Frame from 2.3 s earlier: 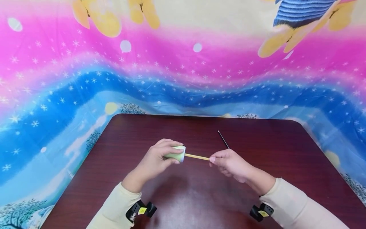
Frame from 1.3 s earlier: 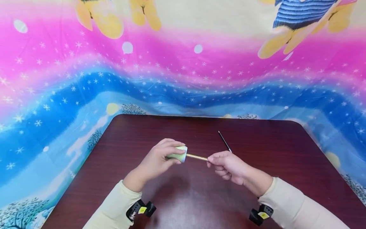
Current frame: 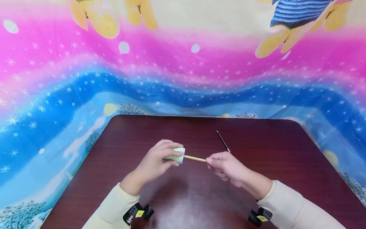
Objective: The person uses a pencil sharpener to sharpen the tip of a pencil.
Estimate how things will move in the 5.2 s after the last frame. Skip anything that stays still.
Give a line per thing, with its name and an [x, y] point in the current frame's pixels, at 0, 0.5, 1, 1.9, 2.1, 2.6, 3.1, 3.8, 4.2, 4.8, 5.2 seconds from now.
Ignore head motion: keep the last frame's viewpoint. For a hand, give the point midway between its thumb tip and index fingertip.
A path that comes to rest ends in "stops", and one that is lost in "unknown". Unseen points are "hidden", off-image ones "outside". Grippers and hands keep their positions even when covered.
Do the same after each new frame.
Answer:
yellow pencil: [200, 160] [197, 153] [199, 157] [198, 156] [198, 161] [200, 163] [199, 159] [200, 162] [199, 155] [199, 158] [200, 160]
right hand: [208, 167] [207, 152] [211, 159] [208, 155] [209, 160] [209, 168] [205, 163] [206, 169] [205, 157] [208, 158] [209, 160]

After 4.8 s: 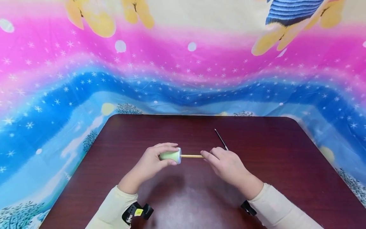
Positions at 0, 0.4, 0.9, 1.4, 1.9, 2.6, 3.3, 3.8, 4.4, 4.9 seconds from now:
green pencil sharpener: [170, 155] [173, 157] [176, 161] [178, 161] [171, 157] [173, 159] [173, 158] [171, 157] [174, 158] [171, 157]
yellow pencil: [197, 156] [198, 158] [200, 166] [201, 166] [197, 157] [198, 162] [197, 159] [197, 159] [198, 162] [196, 157]
left hand: [179, 157] [181, 159] [184, 163] [186, 166] [181, 158] [182, 163] [181, 157] [179, 157] [182, 163] [179, 157]
right hand: [205, 156] [206, 158] [207, 168] [209, 172] [204, 157] [202, 167] [203, 155] [205, 158] [205, 168] [202, 158]

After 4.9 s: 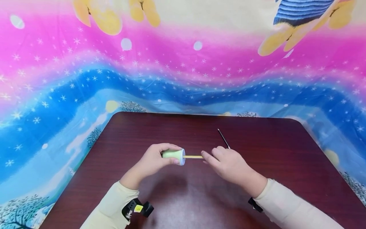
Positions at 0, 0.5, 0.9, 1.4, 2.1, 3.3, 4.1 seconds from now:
right hand: [205, 158] [204, 166] [202, 160] [206, 162] [204, 159] unknown

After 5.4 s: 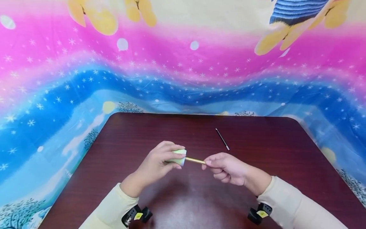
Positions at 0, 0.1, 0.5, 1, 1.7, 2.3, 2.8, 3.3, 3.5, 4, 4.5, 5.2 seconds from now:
right hand: [206, 168] [203, 166] [204, 160] [205, 164] [208, 155] [207, 168] [208, 160] [209, 171] [206, 166] [207, 167] [205, 164] [205, 170]

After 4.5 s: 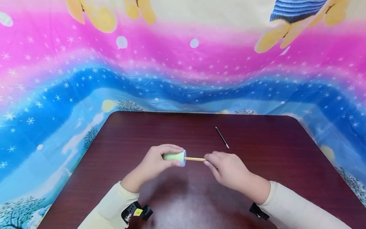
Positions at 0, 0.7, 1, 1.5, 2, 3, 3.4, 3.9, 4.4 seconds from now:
green pencil sharpener: [175, 157] [178, 158] [173, 154] [175, 158] [174, 157] [171, 154] [166, 152] stops
yellow pencil: [200, 160] [202, 162] [198, 155] [200, 160] [199, 161] [201, 161] [204, 161] [206, 157] [208, 152]
left hand: [185, 158] [187, 162] [182, 155] [185, 161] [184, 161] [179, 157] [175, 154] stops
right hand: [205, 162] [205, 168] [205, 155] [207, 165] [208, 164] [212, 166] [213, 166] [216, 164] [217, 160]

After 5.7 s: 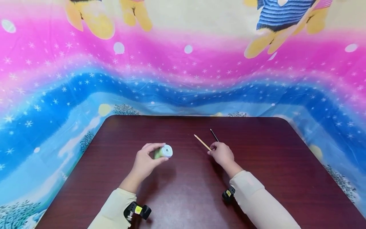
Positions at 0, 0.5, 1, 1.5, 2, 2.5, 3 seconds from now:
green pencil sharpener: [164, 152] [166, 150] [170, 147] [173, 148] [177, 147] [179, 148] [180, 149]
left hand: [168, 152] [169, 150] [172, 147] [175, 147] [179, 147] [180, 148] [181, 148]

